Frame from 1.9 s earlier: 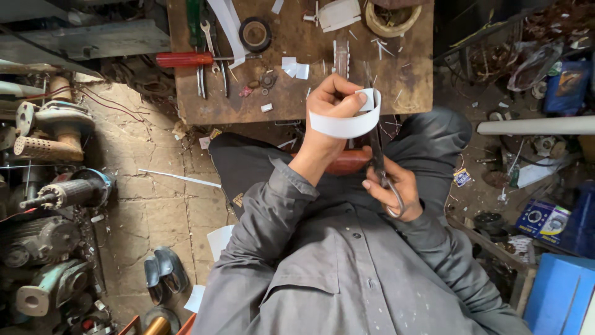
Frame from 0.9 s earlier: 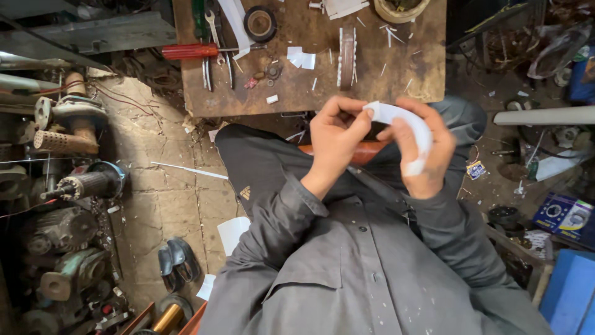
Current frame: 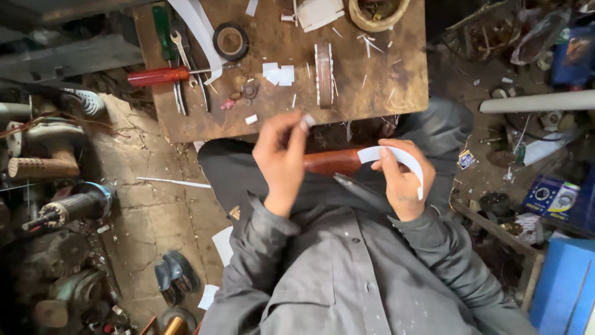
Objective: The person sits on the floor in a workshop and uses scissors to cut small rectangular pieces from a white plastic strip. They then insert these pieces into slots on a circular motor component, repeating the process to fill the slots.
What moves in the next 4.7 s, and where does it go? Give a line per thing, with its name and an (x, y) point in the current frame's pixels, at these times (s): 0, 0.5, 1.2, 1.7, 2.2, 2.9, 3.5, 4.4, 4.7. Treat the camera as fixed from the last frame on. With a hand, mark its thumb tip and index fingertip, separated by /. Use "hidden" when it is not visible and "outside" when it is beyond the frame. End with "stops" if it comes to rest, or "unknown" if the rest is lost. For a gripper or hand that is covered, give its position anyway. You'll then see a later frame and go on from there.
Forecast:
large metal scissors: (376, 199) (376, 199) (376, 199) (376, 199) (376, 199) (376, 199) (384, 220) (393, 205) (377, 173)
curved white plastic strip: (403, 156) (388, 111) (403, 116) (384, 108) (380, 109) (369, 109) (373, 88) (378, 79) (381, 90)
small white plastic piece: (308, 121) (342, 113) (357, 109) (351, 103) (346, 104) (342, 101) (335, 94) (339, 95) (342, 103)
left hand: (302, 125)/(295, 117) (336, 117)/(328, 103) (348, 109)/(348, 99) (338, 106)/(340, 90) (334, 103)/(339, 90) (331, 102)/(337, 92) (326, 96)/(328, 85) (329, 103)/(331, 90) (333, 108)/(335, 96)
right hand: (384, 151)/(383, 144) (364, 112)/(363, 101) (368, 109)/(367, 99) (360, 105)/(362, 93) (354, 103)/(355, 93) (350, 102)/(351, 94) (395, 217)/(394, 207) (406, 242)/(386, 201) (370, 210)/(367, 167)

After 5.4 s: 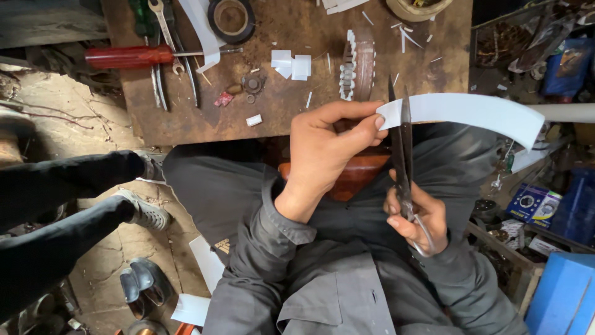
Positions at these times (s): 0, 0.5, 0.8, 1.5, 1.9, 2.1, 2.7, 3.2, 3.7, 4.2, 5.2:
large metal scissors: (405, 184) (407, 185) (407, 184) (409, 240) stops
curved white plastic strip: (462, 108) (462, 119) (487, 133) (367, 57) (495, 191) (496, 167) (466, 66) (412, 43) stops
small white plastic piece: (389, 114) (390, 122) (392, 121) (305, 47) (419, 165) (331, 109) (324, 124) (376, 171) (451, 111) (414, 111) (401, 119)
small white plastic piece: hidden hidden hidden (313, 48) (332, 94) (338, 109) (305, 39) stops
left hand: (375, 121)/(379, 105) (380, 123)/(381, 111) (384, 116)/(376, 115) (295, 53)/(288, 51) (405, 162)/(404, 155) (325, 114)/(320, 108) (315, 127)/(312, 117) (367, 168)/(369, 159) (445, 109)/(443, 94) (396, 105)/(395, 97) (390, 116)/(391, 107)
right hand: (390, 222)/(393, 172) (391, 221)/(397, 174) (391, 219)/(395, 173) (433, 267)/(426, 239) (449, 163)/(457, 148) (463, 148)/(463, 137) (431, 67)/(450, 34) (386, 169)/(388, 154) (462, 97)/(485, 92) (416, 130)/(430, 108) (409, 121)/(418, 121)

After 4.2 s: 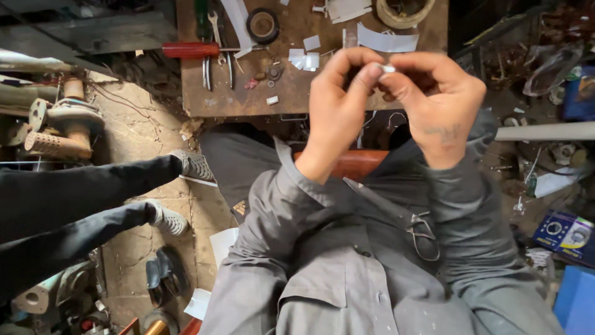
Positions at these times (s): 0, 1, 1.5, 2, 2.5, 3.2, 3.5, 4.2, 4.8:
small white plastic piece: (388, 69) (383, 83) (402, 99) (400, 78) (385, 76) (390, 82) (381, 81) (394, 107) (404, 92)
left hand: (376, 67)/(377, 64) (376, 82)/(377, 76) (398, 89)/(396, 95) (389, 80)/(382, 65) (380, 77)/(382, 70) (384, 87)/(385, 76) (374, 82)/(375, 77) (389, 95)/(391, 96) (404, 98)/(400, 77)
right hand: (388, 79)/(397, 64) (389, 83)/(395, 82) (398, 98)/(413, 97) (405, 74)/(408, 63) (392, 79)/(392, 68) (399, 81)/(406, 77) (390, 82)/(396, 76) (399, 105)/(406, 98) (414, 80)/(418, 84)

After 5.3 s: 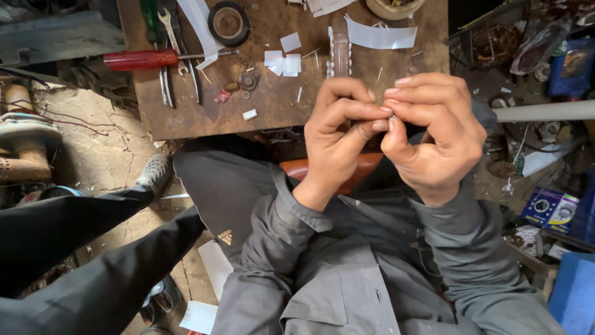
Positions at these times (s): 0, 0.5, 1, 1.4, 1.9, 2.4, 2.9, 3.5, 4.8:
small white plastic piece: (390, 119) (361, 129) (392, 102) (396, 107) (391, 114) (373, 123) (406, 111) (385, 146) hidden
left hand: (386, 121)/(383, 114) (353, 125)/(352, 122) (385, 112)/(379, 103) (399, 120)/(388, 88) (386, 123)/(381, 115) (370, 124)/(367, 130) (391, 119)/(389, 111) (378, 143)/(382, 136) (316, 74)/(314, 50)
right hand: (392, 108)/(392, 100) (422, 92)/(432, 96) (400, 94)/(405, 84) (405, 101)/(463, 59) (385, 111)/(386, 95) (373, 114)/(384, 117) (404, 108)/(412, 97) (386, 152)/(393, 141) (350, 65)/(349, 56)

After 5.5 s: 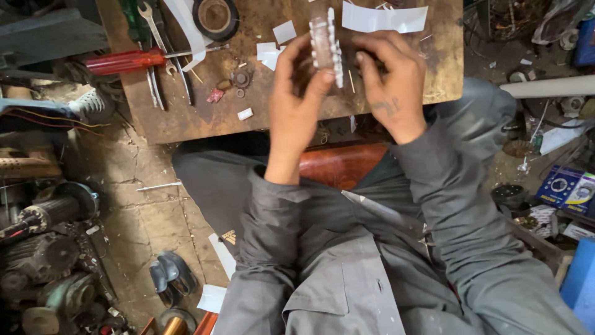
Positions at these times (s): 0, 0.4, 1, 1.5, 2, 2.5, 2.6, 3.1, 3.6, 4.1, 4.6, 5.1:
small white plastic piece: (284, 57) (284, 57) (284, 57) (288, 56) (370, 110) (365, 104) (364, 106) (367, 113) (362, 110) (355, 107) (347, 117) (345, 126)
left hand: (332, 73)/(306, 39) (351, 76)/(319, 40) (284, 65)/(269, 41) (289, 58)/(282, 55) (361, 112)/(360, 93) (357, 101)/(356, 93) (359, 103)/(358, 98) (360, 108)/(361, 100) (356, 105)/(355, 97) (349, 103)/(351, 94) (345, 113)/(347, 106) (345, 119)/(342, 115)
right hand: (364, 55)/(358, 42) (352, 68)/(348, 42) (373, 74)/(371, 56) (368, 104)/(369, 89) (372, 112)/(383, 103) (367, 112)/(377, 96) (369, 107)/(379, 95) (378, 110)/(380, 103) (373, 106)/(374, 99) (368, 107)/(374, 99) (359, 114)/(371, 106) (363, 126)/(368, 114)

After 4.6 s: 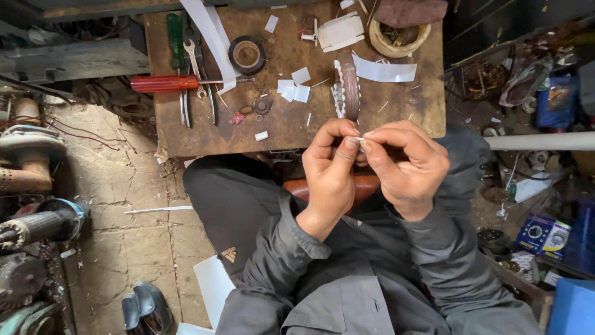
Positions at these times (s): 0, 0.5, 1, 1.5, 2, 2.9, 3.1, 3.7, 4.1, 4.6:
small white plastic piece: (358, 140) (358, 146) (369, 143) (363, 147) (374, 149) (373, 143) (368, 145) (372, 144) (362, 150) (368, 164)
left hand: (354, 140)/(355, 135) (355, 144)/(352, 141) (364, 146)/(362, 142) (358, 146)/(358, 148) (363, 146)/(365, 146) (367, 146)/(365, 138) (358, 142)/(354, 142) (365, 146)/(364, 136) (358, 148)/(356, 147) (367, 155)/(363, 160)
right hand: (366, 140)/(375, 134) (368, 149)/(373, 141) (377, 146)/(383, 142) (366, 146)/(378, 139) (372, 151)/(383, 145) (381, 145)/(384, 140) (373, 150)/(379, 141) (383, 139)/(386, 136) (371, 149)/(379, 147) (371, 157)/(380, 157)

